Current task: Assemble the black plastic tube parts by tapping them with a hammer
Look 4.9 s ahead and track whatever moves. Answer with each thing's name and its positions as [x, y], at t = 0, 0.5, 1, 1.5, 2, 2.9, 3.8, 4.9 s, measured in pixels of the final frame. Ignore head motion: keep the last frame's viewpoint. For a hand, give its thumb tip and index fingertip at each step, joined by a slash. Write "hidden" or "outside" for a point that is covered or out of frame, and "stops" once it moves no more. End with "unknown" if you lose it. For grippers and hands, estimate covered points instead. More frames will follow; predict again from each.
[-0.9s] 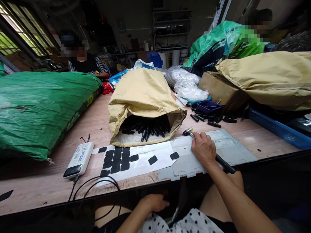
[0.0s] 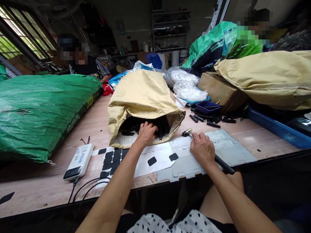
black plastic tube: hidden [158, 134] [173, 150] [175, 153] [174, 153] [173, 151] [173, 151] [174, 155]
left hand: [155, 135]/[158, 132] [160, 136]/[160, 133] [173, 151]/[174, 149] [171, 153]/[175, 152] [173, 153]/[175, 153] [170, 152]/[174, 151] [168, 153]/[172, 151] [173, 155]/[175, 155]
right hand: [194, 139]/[193, 134] [194, 139]/[193, 134] [181, 149]/[182, 148] [174, 156]/[175, 154] [174, 154]/[176, 157] [174, 154]/[177, 154] [173, 155]/[175, 154] [174, 154]/[174, 157]

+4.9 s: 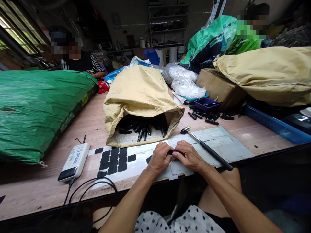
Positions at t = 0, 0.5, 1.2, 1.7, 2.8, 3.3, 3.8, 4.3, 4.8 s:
small hammer with black handle: [207, 148] [207, 149] [195, 164] [183, 169] [199, 142] stops
black plastic tube: [173, 153] [166, 149] [165, 151] [164, 151] [167, 152] hidden hidden hidden hidden
left hand: [171, 154]/[174, 153] [167, 152]/[168, 148] [167, 153]/[166, 150] [168, 153]/[165, 151] [170, 156]/[169, 153] unknown
right hand: [173, 153]/[173, 155] [186, 142]/[187, 135] [186, 157]/[181, 150] [180, 162]/[174, 155] [191, 133]/[190, 129] stops

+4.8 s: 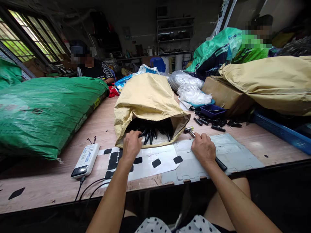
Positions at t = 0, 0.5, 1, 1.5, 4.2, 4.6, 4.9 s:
small hammer with black handle: [206, 148] [206, 148] [208, 149] [197, 166] [214, 159] stops
black plastic tube: [141, 135] [176, 150] [175, 150] [173, 149] hidden hidden hidden
left hand: [142, 138]/[143, 135] [176, 153]/[176, 147] [173, 152]/[174, 149] [174, 152]/[174, 149] [182, 215]/[181, 209] [149, 136]/[149, 138] [146, 140]/[143, 141]
right hand: [197, 139]/[196, 135] [196, 139]/[196, 135] [202, 141]/[199, 136] [193, 158]/[186, 149] [204, 148]/[203, 142] stops

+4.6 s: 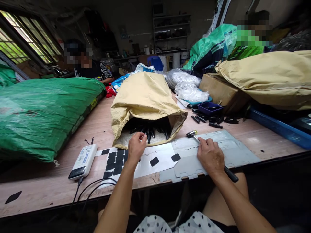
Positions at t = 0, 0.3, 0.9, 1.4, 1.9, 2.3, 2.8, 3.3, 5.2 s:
small hammer with black handle: [212, 155] [212, 155] [212, 154] [197, 163] [194, 165] [200, 158] [211, 157] stops
black plastic tube: hidden [143, 138] [172, 147] [171, 148] [170, 149] [171, 149] [171, 147] [172, 148] hidden
left hand: [146, 136]/[146, 137] [143, 140]/[141, 141] [172, 150]/[171, 147] stops
right hand: [201, 145]/[200, 139] [201, 145]/[200, 139] [201, 144]/[200, 139] [192, 155]/[186, 147] [187, 157]/[180, 147] [194, 151]/[189, 143] [200, 147]/[197, 140] stops

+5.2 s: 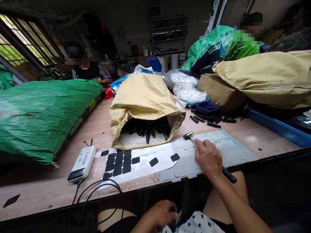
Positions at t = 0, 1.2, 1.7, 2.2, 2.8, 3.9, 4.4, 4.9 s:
small hammer with black handle: [209, 155] [209, 155] [209, 155] [196, 161] [194, 162] [209, 156] stops
black plastic tube: hidden [148, 142] [171, 148] [171, 147] [171, 148] [175, 155] hidden hidden
right hand: [199, 146]/[196, 140] [198, 146]/[196, 140] [199, 146]/[196, 139] [190, 155]/[184, 146] [188, 154]/[182, 146] [198, 146]/[196, 140] stops

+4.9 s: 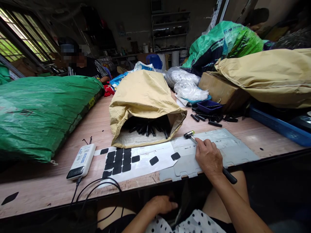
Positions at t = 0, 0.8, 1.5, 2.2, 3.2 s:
small hammer with black handle: [210, 156] [210, 155] [210, 155] [198, 161] [211, 153]
black plastic tube: hidden [162, 131] [171, 146] stops
left hand: [182, 208]/[179, 201] [164, 133]/[163, 135] [171, 149]/[171, 145] stops
right hand: [200, 145]/[197, 139] [199, 145]/[196, 139] [199, 145]/[197, 139] [191, 153]/[186, 145] [201, 143]/[197, 137]

